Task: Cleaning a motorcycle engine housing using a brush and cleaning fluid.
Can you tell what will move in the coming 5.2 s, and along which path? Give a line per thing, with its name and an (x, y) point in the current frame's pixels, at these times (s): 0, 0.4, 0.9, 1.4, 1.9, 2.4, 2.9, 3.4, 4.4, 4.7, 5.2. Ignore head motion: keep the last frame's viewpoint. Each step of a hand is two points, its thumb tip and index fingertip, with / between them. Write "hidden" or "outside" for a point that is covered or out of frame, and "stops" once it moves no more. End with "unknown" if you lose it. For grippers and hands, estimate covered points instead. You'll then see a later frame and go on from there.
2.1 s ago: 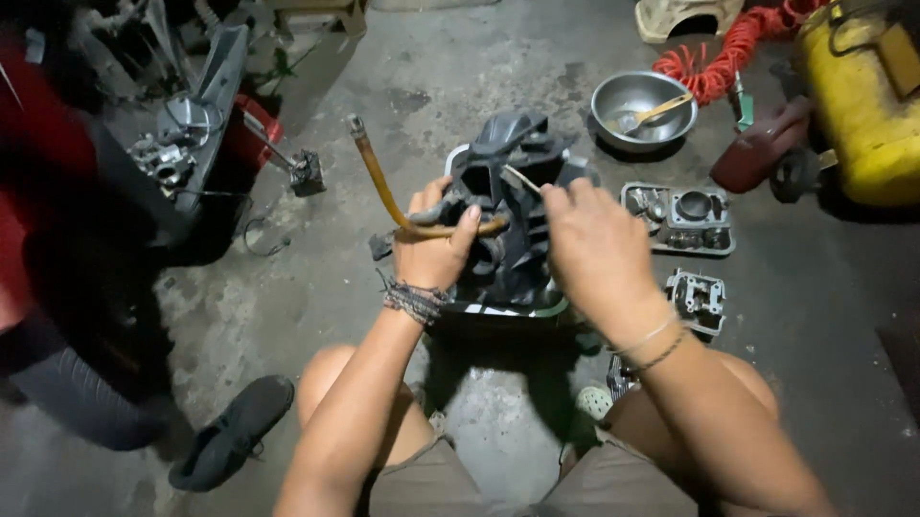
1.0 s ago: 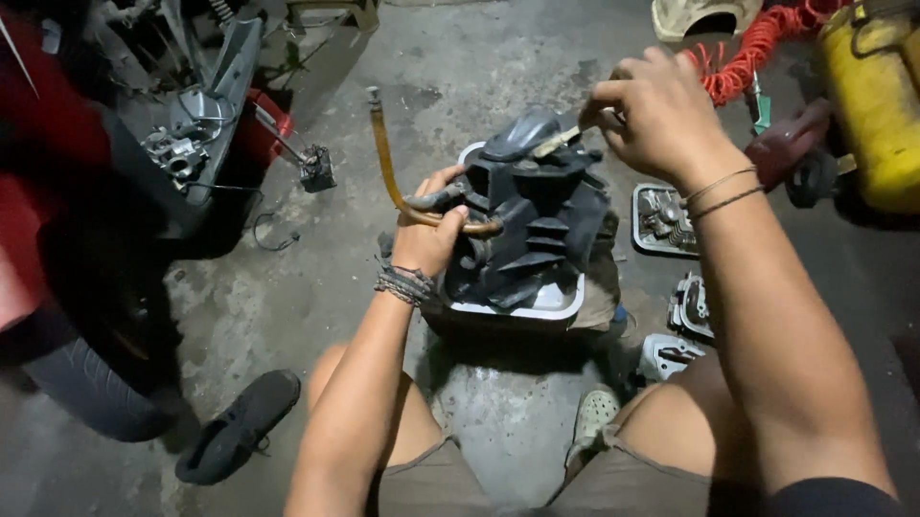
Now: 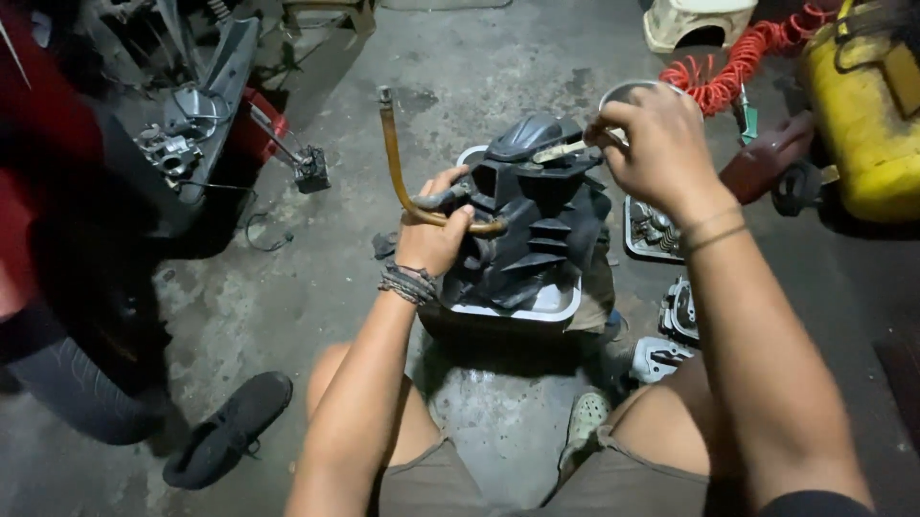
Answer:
small pale scrubbing brush: (566, 148) (616, 118) (557, 158) (569, 164) (628, 146) (573, 175) (614, 150) (572, 159) (661, 127) (626, 152) (606, 170)
left hand: (463, 213)/(466, 169) (461, 213)/(464, 167) (473, 209)/(468, 168) (476, 215)/(471, 170) (465, 226)/(473, 175) (468, 225)/(475, 177) (466, 224)/(469, 176) (495, 208)/(470, 173) (477, 213)/(466, 173) (471, 213)/(465, 170) (472, 222)/(471, 176)
right hand: (610, 146)/(603, 129) (664, 127)/(652, 116) (598, 192)/(596, 166) (597, 173)/(598, 165) (654, 151)/(669, 143) (607, 172)/(613, 173) (643, 148)/(654, 153) (603, 160)/(622, 157) (702, 134)/(701, 127) (663, 152)/(667, 146) (644, 173)/(648, 167)

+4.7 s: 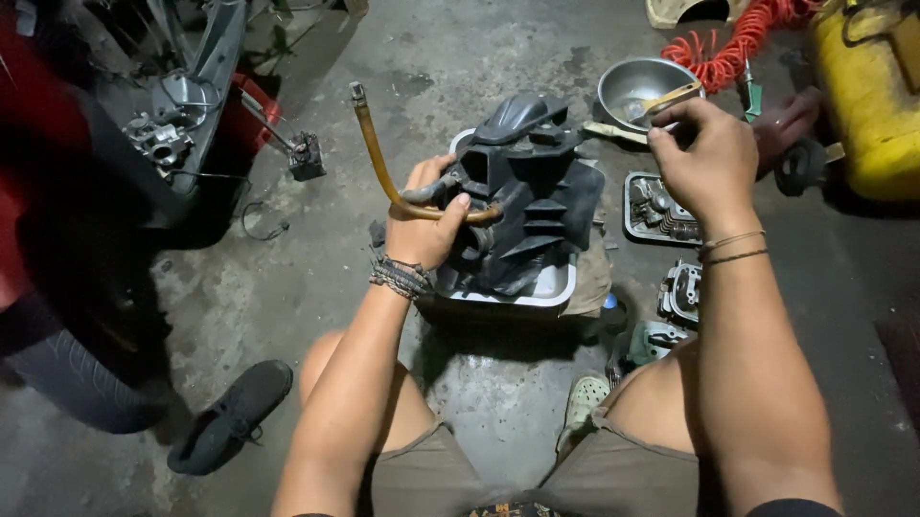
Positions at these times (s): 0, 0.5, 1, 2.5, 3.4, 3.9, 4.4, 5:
small pale scrubbing brush: (621, 134) (601, 153) hidden (489, 152) (536, 145) (504, 166) (523, 207) (531, 207)
left hand: (461, 200)/(455, 156) (463, 210)/(461, 161) (469, 191)/(460, 153) (481, 194)/(457, 161) (481, 194)/(457, 158) (480, 190)/(452, 158) (472, 186)/(452, 159) (487, 192)/(459, 164)
right hand: (660, 133)/(663, 127) (640, 156)/(644, 150) (654, 245)/(657, 241) (512, 209)/(496, 164) (551, 192)/(538, 148) (519, 226)/(506, 176) (548, 264)/(530, 210) (544, 253)/(536, 204)

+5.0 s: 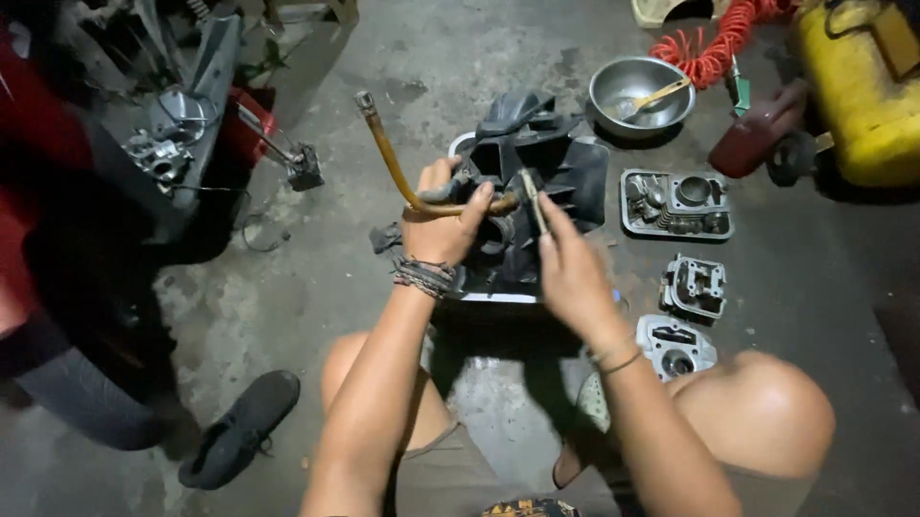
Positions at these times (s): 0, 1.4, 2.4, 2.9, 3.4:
black plastic engine housing with amber hose: (517, 192) (515, 181) (504, 178) (517, 178) (516, 184)
small pale scrubbing brush: (535, 201) (514, 224) (563, 251) (572, 214) (557, 247)
left hand: (492, 189)/(463, 162) (482, 170)/(447, 162) (461, 162)/(435, 173) (506, 184)/(454, 175) (515, 197)/(460, 176)
right hand: (550, 244)/(540, 198) (523, 274)/(521, 227) (572, 236)/(557, 232) (598, 245)/(587, 225) (581, 267)/(578, 261)

